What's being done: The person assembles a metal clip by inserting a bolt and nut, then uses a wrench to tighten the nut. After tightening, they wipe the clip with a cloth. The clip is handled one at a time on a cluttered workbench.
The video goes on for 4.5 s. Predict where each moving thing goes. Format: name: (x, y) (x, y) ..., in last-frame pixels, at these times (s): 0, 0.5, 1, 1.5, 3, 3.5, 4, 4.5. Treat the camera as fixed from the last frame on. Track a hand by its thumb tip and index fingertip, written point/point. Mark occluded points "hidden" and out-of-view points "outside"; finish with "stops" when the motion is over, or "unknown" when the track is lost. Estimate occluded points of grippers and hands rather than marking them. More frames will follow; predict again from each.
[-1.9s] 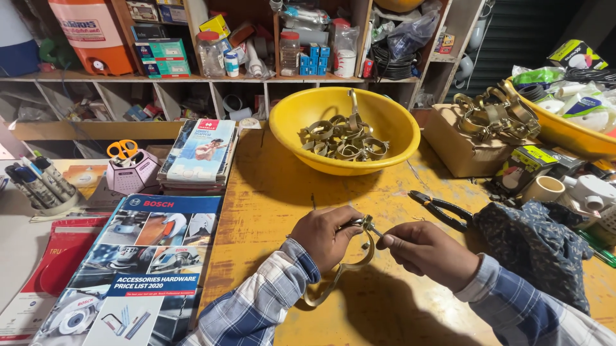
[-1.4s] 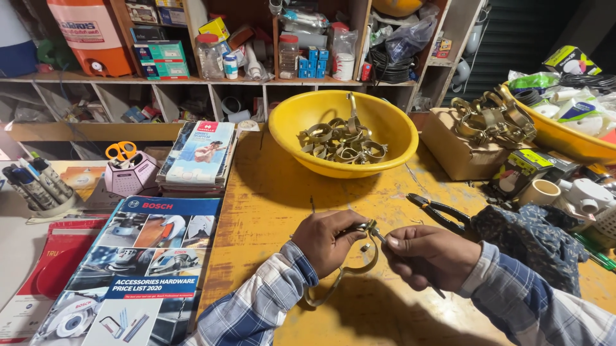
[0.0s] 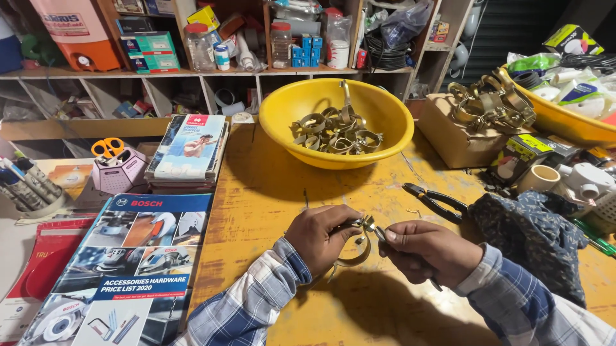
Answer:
long hooked brass clip half: (348, 263) (347, 263) (344, 260) (336, 255) (330, 259) stops
shiny open-ended wrench: (406, 258) (404, 255) (402, 253) (409, 220) (381, 218) stops
dull steel open-ended wrench: (345, 225) (345, 224) (347, 222) (340, 213) stops
short metal bolt: (366, 223) (366, 221) (364, 220) (359, 210) (348, 212) stops
small hex nut: (372, 227) (372, 225) (370, 224) (365, 212) (352, 214) stops
left hand: (358, 231)/(359, 217) (358, 231)/(360, 216) (357, 227)/(359, 214) (351, 217)/(350, 207) (341, 219)/(341, 210) stops
right hand: (390, 234)/(389, 253) (386, 233)/(390, 252) (384, 232)/(388, 249) (383, 221)/(384, 223) (354, 217)/(360, 223) (360, 220)/(358, 231) (356, 221)/(356, 224) (358, 219)/(360, 225)

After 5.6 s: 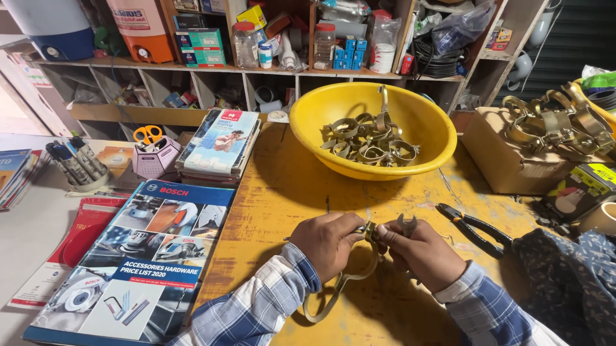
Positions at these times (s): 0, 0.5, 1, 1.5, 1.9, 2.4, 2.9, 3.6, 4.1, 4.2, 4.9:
long hooked brass clip half: (345, 277) (344, 277) (344, 276) (344, 275) (342, 275) (342, 277) (343, 278) (359, 290) (350, 299) stops
shiny open-ended wrench: (407, 242) (407, 241) (404, 240) (402, 242) (407, 240) (404, 244) (402, 231) (392, 247) (427, 214) (422, 214) (410, 230)
dull steel open-ended wrench: (357, 230) (358, 230) (357, 230) (356, 229) (355, 228) (356, 230) (355, 231) (312, 229) (286, 227) (281, 227) hidden
short metal bolt: (369, 230) (369, 230) (367, 229) (368, 229) (369, 228) (370, 230) (368, 232) (363, 240) (359, 247) stops
small hex nut: (375, 232) (374, 231) (373, 231) (374, 230) (374, 232) (377, 234) (378, 237) (385, 246) (390, 252) stops
left hand: (362, 238)/(361, 226) (361, 240)/(360, 229) (359, 238)/(359, 227) (359, 237)/(359, 225) (358, 236)/(358, 224) (360, 238)/(358, 227) (359, 239)/(354, 231) (348, 240)/(343, 213) (325, 220)/(322, 209) (330, 227)/(327, 218) (329, 245)/(329, 242)
right hand: (379, 235)/(378, 247) (378, 235)/(378, 246) (380, 231)/(377, 241) (379, 232)/(375, 240) (379, 235)/(377, 240) (378, 238)/(380, 239) (377, 244)/(389, 243) (382, 262)/(389, 256) (429, 229)/(426, 218) (434, 226)/(425, 216) (412, 228)/(420, 218)

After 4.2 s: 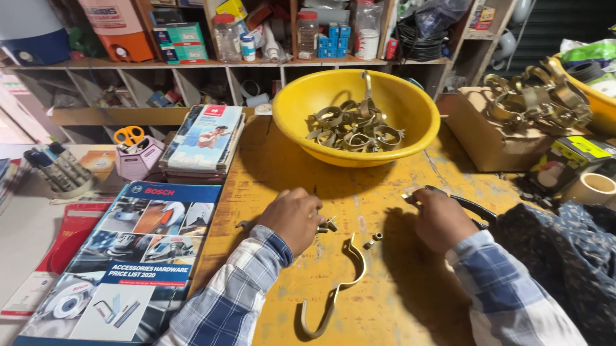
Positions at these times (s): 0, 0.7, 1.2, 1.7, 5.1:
short curved brass clip half: (322, 227) (324, 234) (322, 214) (317, 237) (317, 237)
shiny open-ended wrench: (411, 198) (399, 215) (402, 216) (423, 237) (423, 237)
dark blue patterned cloth: (558, 258) (558, 258) (558, 258) (559, 280) (556, 263)
left hand: (318, 217)/(315, 208) (319, 234)/(319, 231) (316, 216)/(318, 209) (327, 206)/(312, 208) unknown
right hand: (423, 210)/(414, 200) (400, 213)/(408, 202) (405, 204)/(411, 203) (543, 228)/(560, 222) unknown

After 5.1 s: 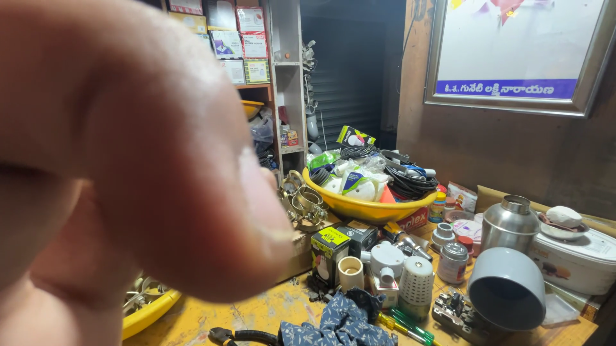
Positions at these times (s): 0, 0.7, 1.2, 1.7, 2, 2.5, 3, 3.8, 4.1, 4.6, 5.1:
dark blue patterned cloth: (337, 327) (337, 327) (337, 327) (337, 327) (337, 327) (341, 343) outside outside outside outside outside

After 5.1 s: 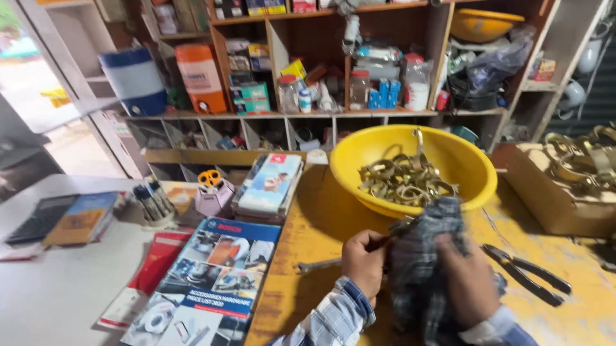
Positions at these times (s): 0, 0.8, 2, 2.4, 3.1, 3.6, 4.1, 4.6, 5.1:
short curved brass clip half: hidden hidden (383, 234) (423, 269) hidden hidden (438, 253) (421, 249) (402, 244)
dark blue patterned cloth: (425, 269) (414, 295) (452, 267) (462, 275) (452, 274) (458, 291) (469, 273) (447, 282) (478, 268)
left hand: (396, 245)/(394, 246) (401, 255)/(404, 248) (367, 224)/(365, 228) (435, 277)/(424, 284) (420, 279)/(435, 276) (410, 268)/(414, 279) (407, 252)/(410, 272) (412, 250)/(410, 251) (370, 226)/(377, 223)
right hand: (452, 241)/(445, 250) (418, 282)/(407, 258) (481, 234)/(461, 226) (467, 233)/(464, 238) (481, 229)/(452, 222) (465, 274)/(454, 255) (508, 223)/(456, 224) (453, 235)/(439, 230) (502, 227)/(481, 223)

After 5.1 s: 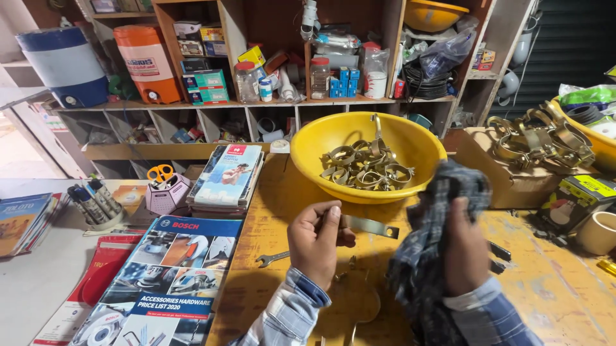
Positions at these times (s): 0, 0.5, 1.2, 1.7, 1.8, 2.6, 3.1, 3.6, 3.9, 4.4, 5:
long hooked brass clip half: (356, 323) (356, 323) (356, 323) (356, 323) (356, 323) (357, 325) (426, 202) hidden hidden hidden hidden
short curved brass clip half: (366, 226) hidden hidden (327, 221) (316, 218) (325, 241) stops
dark blue patterned cloth: (435, 245) (412, 255) (386, 264) (469, 254) (517, 259) (516, 231) (452, 223) (450, 249) (480, 258) (495, 273) (470, 272)
left hand: (335, 211)/(342, 208) (408, 265)/(391, 268) (370, 245)/(386, 243) (323, 207)/(328, 200) (311, 209)/(312, 209) outside/(329, 341) (428, 213)/(422, 201) (431, 262)/(429, 243) (467, 282)/(464, 238) (411, 251)/(425, 238) (421, 272)/(429, 258)
right hand: (455, 206)/(437, 203) (420, 221)/(407, 221) (377, 240)/(371, 229) (481, 205)/(479, 193) (549, 214)/(545, 204) (545, 262)/(532, 251) (429, 220)/(415, 208) (443, 204)/(426, 198) (436, 207)/(423, 211) (465, 222)/(459, 202) (482, 220)/(470, 204)

